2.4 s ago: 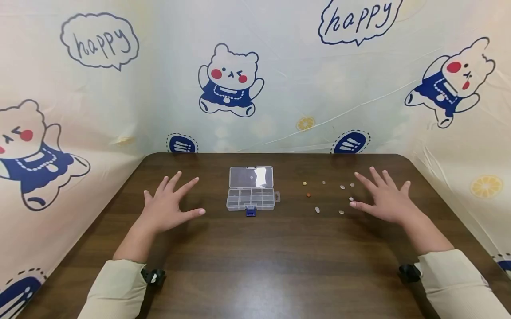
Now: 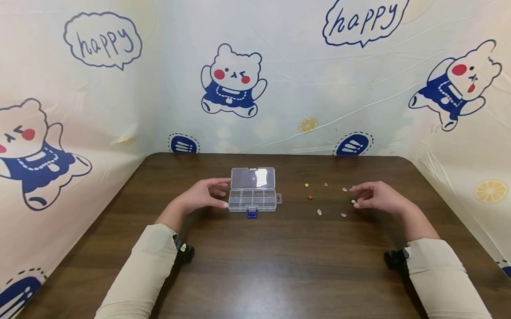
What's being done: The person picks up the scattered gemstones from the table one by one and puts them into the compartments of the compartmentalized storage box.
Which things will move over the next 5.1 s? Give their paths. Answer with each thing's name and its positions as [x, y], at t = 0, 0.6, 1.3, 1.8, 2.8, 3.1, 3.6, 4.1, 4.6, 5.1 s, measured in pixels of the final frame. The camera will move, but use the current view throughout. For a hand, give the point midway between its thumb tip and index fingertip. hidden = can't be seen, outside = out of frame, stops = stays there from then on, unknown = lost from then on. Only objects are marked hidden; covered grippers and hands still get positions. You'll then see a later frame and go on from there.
white gemstone: [353, 201] [353, 201] [351, 201] [348, 198] [330, 187] [327, 186] [315, 185] [303, 184] [289, 184] [277, 185]
right hand: [345, 199] [343, 202] [343, 202] [340, 199] [323, 188] [318, 186] [307, 185] [295, 185] [280, 184] [269, 185]

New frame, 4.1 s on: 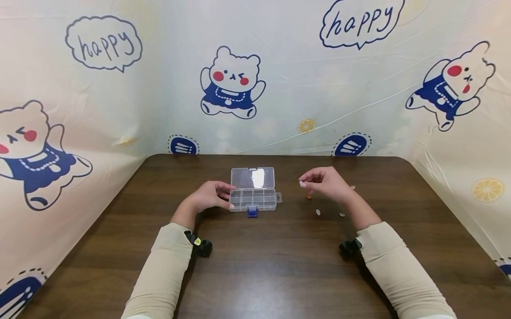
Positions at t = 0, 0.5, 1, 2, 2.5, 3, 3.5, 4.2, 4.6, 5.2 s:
white gemstone: [302, 183] [288, 184] [276, 185] [254, 184] [247, 185] [240, 187] [238, 190] [240, 196] stops
right hand: [294, 185] [279, 184] [268, 185] [246, 185] [238, 187] [231, 188] [230, 190] [231, 189] [233, 187] [237, 186]

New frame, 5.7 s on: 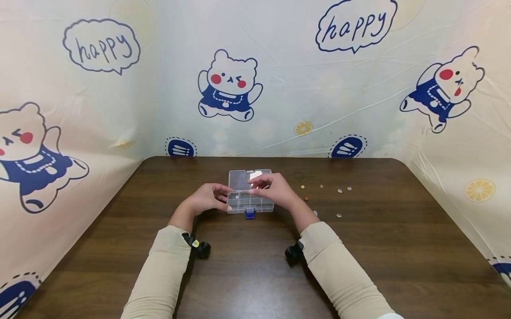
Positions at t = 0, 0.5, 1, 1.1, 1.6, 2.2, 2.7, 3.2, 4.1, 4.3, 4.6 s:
right hand: [242, 188] [250, 188] [260, 189] [263, 189] [273, 190] [287, 193] [299, 192] [311, 194] [329, 210] [331, 213] [331, 215]

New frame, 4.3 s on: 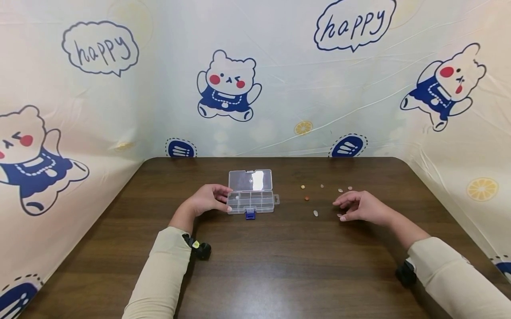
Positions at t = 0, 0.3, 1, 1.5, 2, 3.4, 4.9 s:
small grayish translucent gemstone: [339, 215] [339, 215] [339, 215] [333, 209] [320, 198] [296, 186] [267, 178]
right hand: [331, 213] [331, 215] [332, 217] [326, 210] [314, 199] [290, 186] [260, 179]

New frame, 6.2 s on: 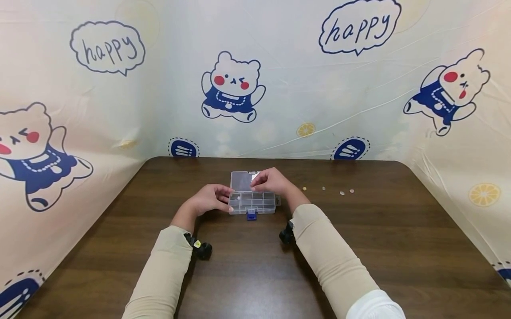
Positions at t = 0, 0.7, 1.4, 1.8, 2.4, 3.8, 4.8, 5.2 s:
small grayish translucent gemstone: [252, 188] [249, 193] [251, 193] [245, 198] stops
right hand: [244, 189] [242, 193] [243, 192] [243, 190] [247, 188] [272, 189] [293, 192] [303, 192]

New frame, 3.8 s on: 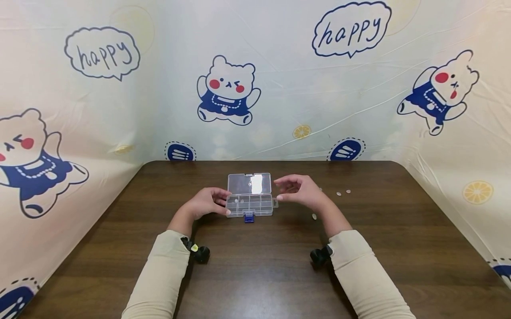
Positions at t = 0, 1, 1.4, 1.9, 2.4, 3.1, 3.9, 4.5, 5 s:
right hand: [269, 191] [290, 193] [299, 193] [305, 199] [307, 209] [307, 215] [306, 218] [306, 217] [306, 213]

